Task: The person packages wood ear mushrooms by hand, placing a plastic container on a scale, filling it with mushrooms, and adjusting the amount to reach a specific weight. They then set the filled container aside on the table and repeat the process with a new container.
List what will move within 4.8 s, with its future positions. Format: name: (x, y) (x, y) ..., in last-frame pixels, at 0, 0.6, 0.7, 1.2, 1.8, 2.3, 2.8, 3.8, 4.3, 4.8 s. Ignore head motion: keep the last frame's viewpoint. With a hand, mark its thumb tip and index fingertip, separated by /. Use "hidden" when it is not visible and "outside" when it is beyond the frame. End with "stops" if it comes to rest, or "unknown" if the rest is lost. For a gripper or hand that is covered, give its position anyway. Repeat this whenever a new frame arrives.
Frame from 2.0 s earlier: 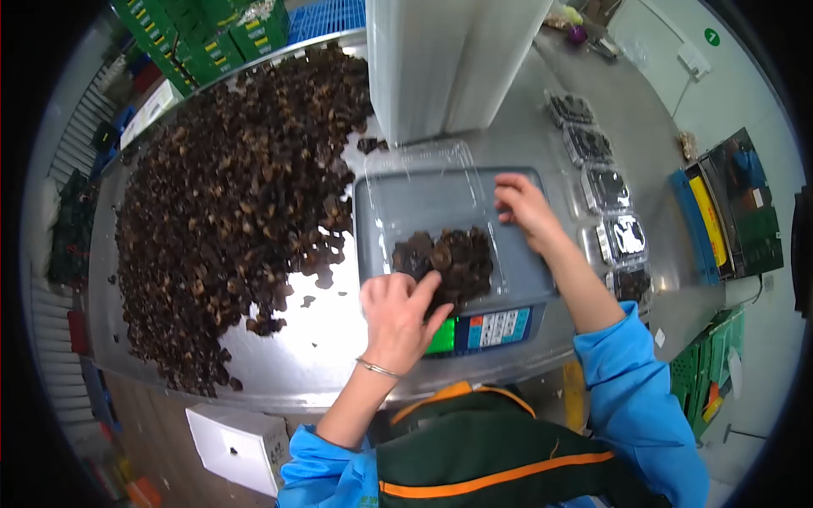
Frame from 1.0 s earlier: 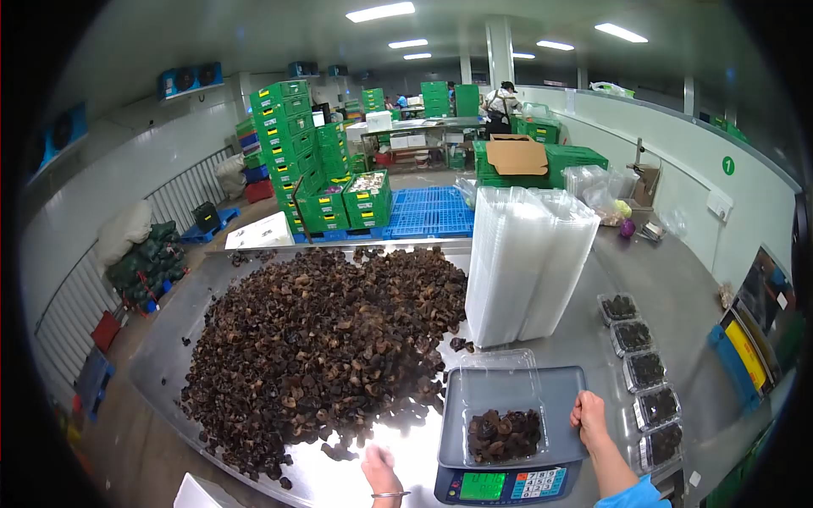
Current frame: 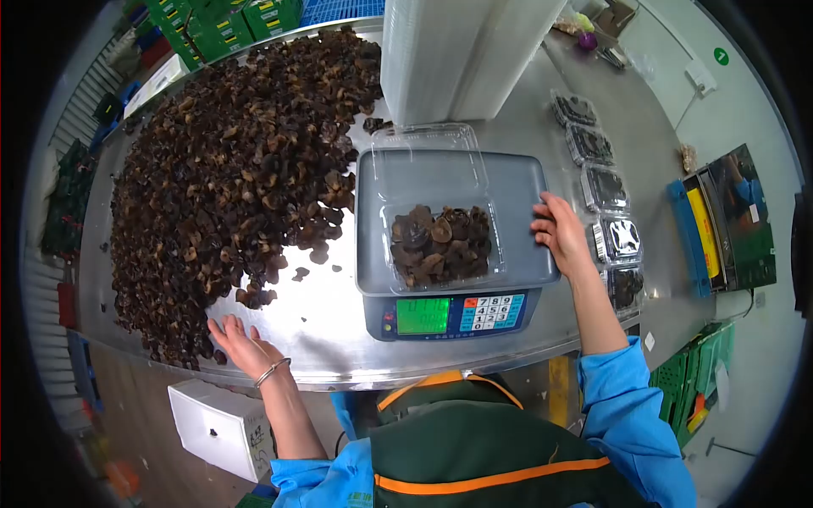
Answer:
clear plastic clamshell container: (434, 218) (443, 251) (444, 250) (572, 206) (601, 144) stops
clear plastic clamshell container: hidden hidden hidden hidden hidden (526, 160) (490, 208) (464, 207) stops
handful of wood ear mushrooms: hidden hidden hidden hidden hidden hidden hidden (341, 208) (471, 229) (467, 230)
left hand: (226, 315)/(212, 319) (390, 284)/(382, 279) (393, 288)/(389, 286) (549, 251)/(541, 253) outside (532, 241)/(541, 215) (205, 324)/(178, 315) (321, 229)/(312, 177) (458, 243)/(475, 210) (431, 252)/(441, 233)
right hand: (555, 196)/(544, 195) (497, 260)/(505, 250) (501, 276)/(502, 270) (618, 231)/(597, 210) (622, 144)/(611, 143) (553, 192)/(556, 171) (527, 202)/(533, 182) (344, 176)/(339, 173) (508, 235)/(501, 223) (497, 257)/(493, 250)

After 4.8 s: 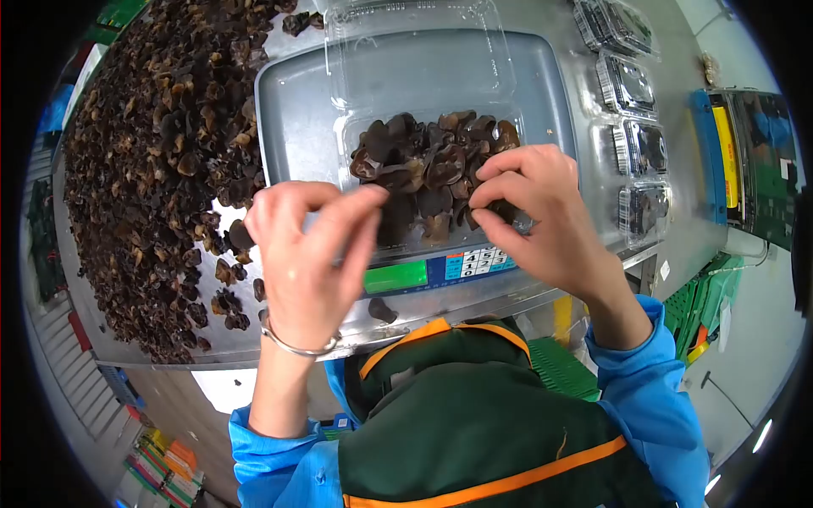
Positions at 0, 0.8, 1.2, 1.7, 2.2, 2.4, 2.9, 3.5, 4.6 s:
light brown wood ear mushroom: hidden hidden hidden (474, 192) (475, 215) (474, 231) (482, 240) (520, 226) (503, 214)
small dark wood ear mushroom: (381, 310) (381, 310) (381, 310) (381, 310) (381, 310) (381, 310) (381, 310) (381, 310) (328, 317)
left hand: (372, 224)/(383, 195) (403, 247)/(405, 195) (350, 188)/(379, 211) (367, 201)/(352, 169) (458, 245)/(450, 206) (459, 258)/(452, 222) (463, 276)/(462, 234) (364, 265)/(363, 244) (329, 322)/(321, 319)
right hand: (489, 214)/(483, 205) (470, 232)/(471, 208) (475, 197)/(480, 182) (497, 198)/(491, 180) (499, 239)/(488, 216) (493, 259)/(482, 240) (486, 270)/(489, 252) (518, 237)/(540, 207) (583, 204)/(586, 178)

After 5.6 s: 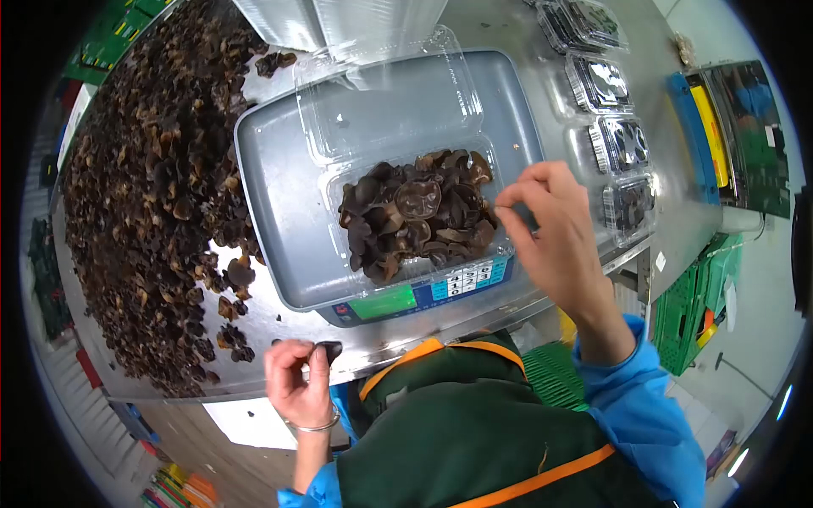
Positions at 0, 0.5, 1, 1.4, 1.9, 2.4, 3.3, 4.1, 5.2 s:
clear plastic clamshell container: (401, 168) (350, 174) (352, 165) (345, 165) (333, 196) (333, 196) (333, 196) (328, 188) (635, 121)
handful of wood ear mushrooms: (417, 213) (383, 215) (379, 209) (371, 205) (351, 229) (351, 229) (351, 229) (351, 229) (634, 121)
small brown wood ear mushroom: hidden hidden (426, 234) (421, 246) (280, 392) (266, 361) hidden hidden hidden
left hand: (324, 346)/(318, 346) (387, 265)/(384, 237) (398, 246)/(402, 229) (396, 262)/(383, 247) (291, 403)/(284, 402) (274, 380)/(254, 367) (240, 277)/(205, 258) (218, 369)/(201, 368) unknown
right hand: (507, 215)/(505, 207) (458, 256)/(465, 227) (452, 254)/(461, 232) (442, 255)/(434, 226) (394, 312)/(377, 310) (394, 380)/(378, 383) (432, 87)/(452, 56) (386, 53)/(401, 56) (654, 129)/(638, 121)

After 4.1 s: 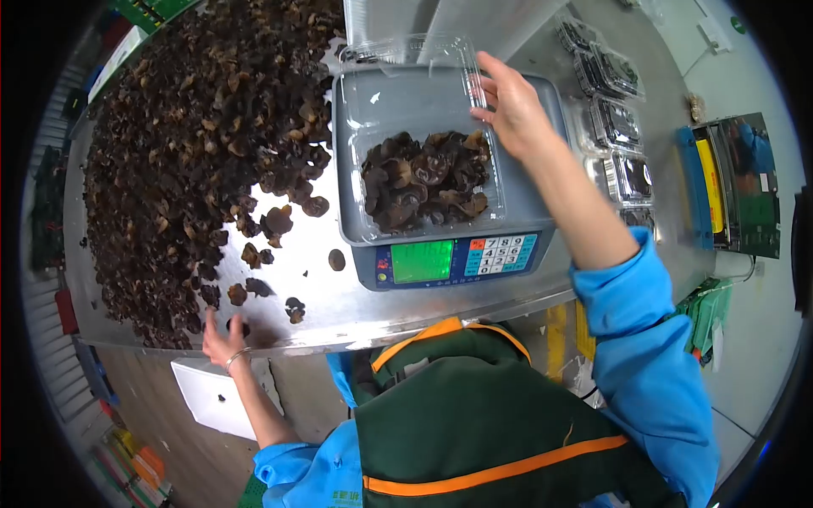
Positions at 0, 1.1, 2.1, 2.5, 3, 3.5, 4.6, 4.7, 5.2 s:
clear plastic clamshell container: (417, 140) (643, 154) (638, 123) stops
clear plastic clamshell container: hidden hidden (583, 88) (506, 139) (450, 147) stops
tall stack of clear plastic containers: (445, 25) (445, 25) (445, 25) (445, 25) (445, 25) outside outside stops
handful of wood ear mushrooms: (426, 180) (642, 155) (638, 123) stops
dark wood ear mushroom: hidden hidden hidden hidden hidden (212, 156) (211, 202) (207, 206) (222, 212)
right hand: (490, 55)/(487, 63) (658, 162)/(645, 155) (613, 158)/(599, 128) (531, 183)/(527, 173) (546, 31)/outside unknown

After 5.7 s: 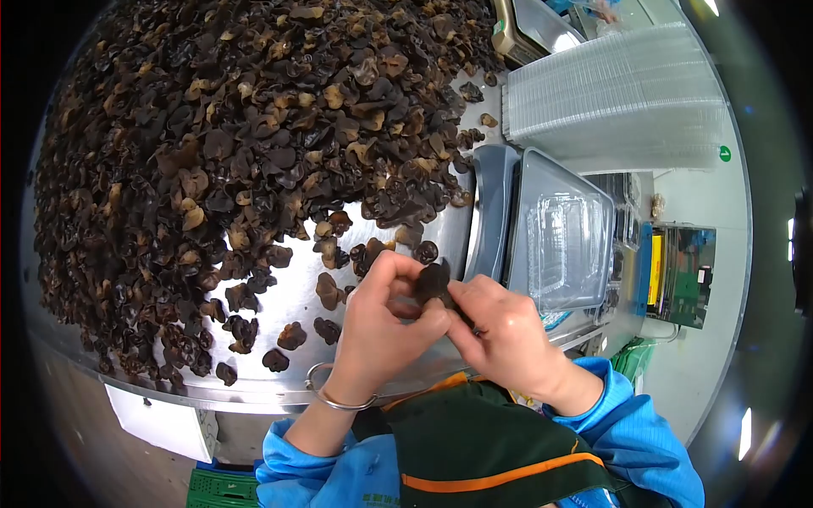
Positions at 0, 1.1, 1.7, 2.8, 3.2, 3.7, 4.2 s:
handful of wood ear mushrooms: hidden (366, 190) (335, 224) (599, 249) (593, 260) (569, 285) (565, 285)
left hand: (438, 301)/(423, 279) (167, 286)/(176, 294) (345, 260)/(310, 193) (603, 275)/(606, 256) (581, 246)/(583, 230) (553, 310)/(535, 286) (434, 339)/(431, 307)
right hand: (448, 315)/(449, 285) (432, 206)/(440, 163) (382, 170)/(334, 194) (635, 255)/(593, 247) (612, 283)/(607, 255) (597, 302)/(600, 276) (617, 290)/(613, 282)

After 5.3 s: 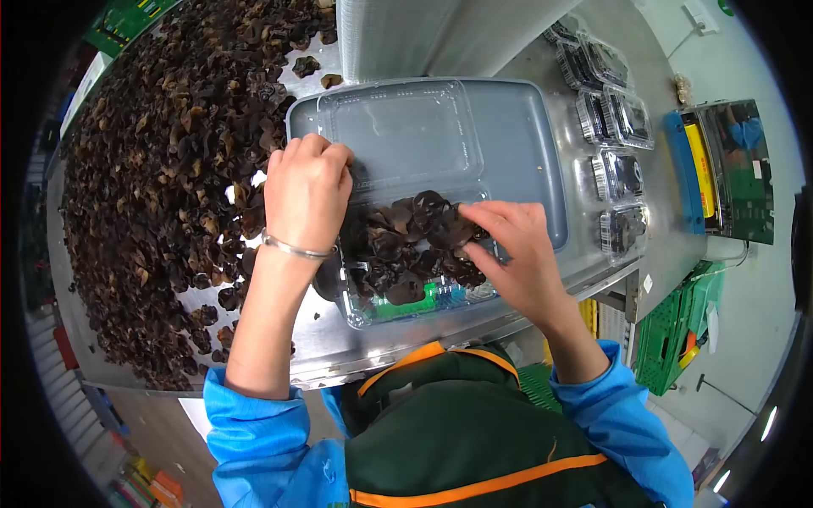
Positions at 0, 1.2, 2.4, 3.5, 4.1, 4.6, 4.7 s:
dark wood ear mushroom: (450, 229) (370, 339) (356, 357) hidden hidden hidden hidden
left hand: (335, 171)/(341, 157) (342, 385)/(319, 364) (378, 384)/(336, 338) (206, 487)/(206, 482) (204, 498)/(203, 499) (220, 322)/(184, 321) (223, 313)/(199, 306)
right hand: (479, 243)/(473, 214) (398, 337)/(378, 312) (380, 374)/(374, 354) (363, 383)/(354, 378) (317, 403)/(307, 401) (354, 414)/(337, 408) (404, 392)/(390, 383)

